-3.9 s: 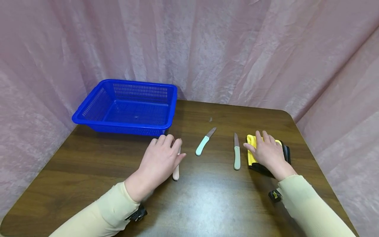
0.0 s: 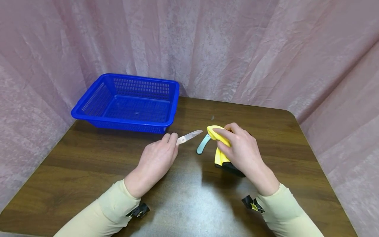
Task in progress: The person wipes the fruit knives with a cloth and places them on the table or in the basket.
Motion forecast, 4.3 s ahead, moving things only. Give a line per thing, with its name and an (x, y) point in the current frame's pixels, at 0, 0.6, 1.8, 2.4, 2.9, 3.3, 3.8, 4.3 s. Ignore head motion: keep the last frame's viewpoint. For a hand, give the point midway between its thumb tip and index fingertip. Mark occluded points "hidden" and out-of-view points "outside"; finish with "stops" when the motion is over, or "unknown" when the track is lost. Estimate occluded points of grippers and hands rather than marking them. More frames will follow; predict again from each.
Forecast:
yellow and black cloth: (221, 151) (208, 150) (202, 150) (205, 147) (209, 146) (215, 142) (214, 141) (203, 147)
right hand: (215, 136) (201, 133) (196, 140) (200, 138) (205, 135) (211, 132) (211, 131) (198, 139)

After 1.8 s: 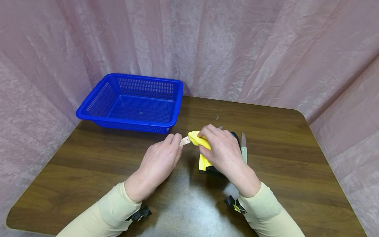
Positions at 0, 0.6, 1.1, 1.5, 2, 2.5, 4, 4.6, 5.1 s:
yellow and black cloth: (205, 151) (208, 149) (212, 147) (218, 143) (218, 143) (206, 148) (217, 144) (222, 145) (222, 144)
right hand: (199, 141) (203, 138) (208, 135) (215, 132) (215, 131) (202, 139) (212, 134) (219, 132) (221, 131)

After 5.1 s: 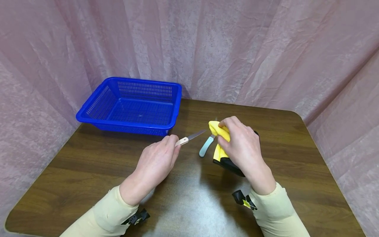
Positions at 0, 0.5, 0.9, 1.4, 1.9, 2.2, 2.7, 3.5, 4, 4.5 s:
yellow and black cloth: (220, 145) (219, 145) (218, 144) (214, 146) (211, 146) (208, 149) (208, 150) (211, 148) (216, 146) (218, 146)
right hand: (218, 132) (217, 132) (214, 132) (211, 134) (206, 137) (203, 140) (202, 142) (206, 138) (210, 136) (214, 134)

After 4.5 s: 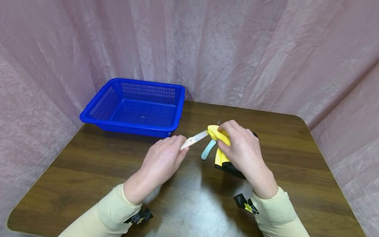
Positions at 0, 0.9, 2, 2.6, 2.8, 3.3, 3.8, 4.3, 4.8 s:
pale pink-handled fruit knife: (187, 143) (187, 143) (187, 145) (188, 145) (188, 145) (188, 144) (187, 144) (182, 139) (167, 126)
yellow and black cloth: (221, 148) (218, 149) (211, 152) (215, 152) (217, 151) (221, 150) stops
left hand: (185, 147) (184, 146) (185, 148) (185, 149) (185, 148) (185, 148) (183, 149) (177, 142) (162, 131)
right hand: (218, 136) (214, 138) (205, 144) (210, 141) (213, 140) (218, 137) stops

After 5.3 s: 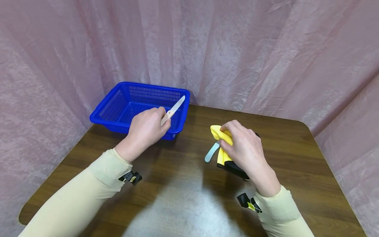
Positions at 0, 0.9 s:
yellow and black cloth: (225, 148) (218, 151)
right hand: (220, 136) (212, 140)

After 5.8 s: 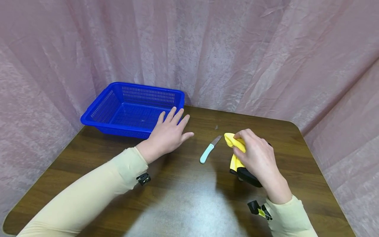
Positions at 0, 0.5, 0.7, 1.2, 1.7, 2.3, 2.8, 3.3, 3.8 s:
left hand: (189, 124) (197, 135) (200, 138) (204, 139) (208, 146) (208, 151) (207, 151) (203, 150) (200, 148)

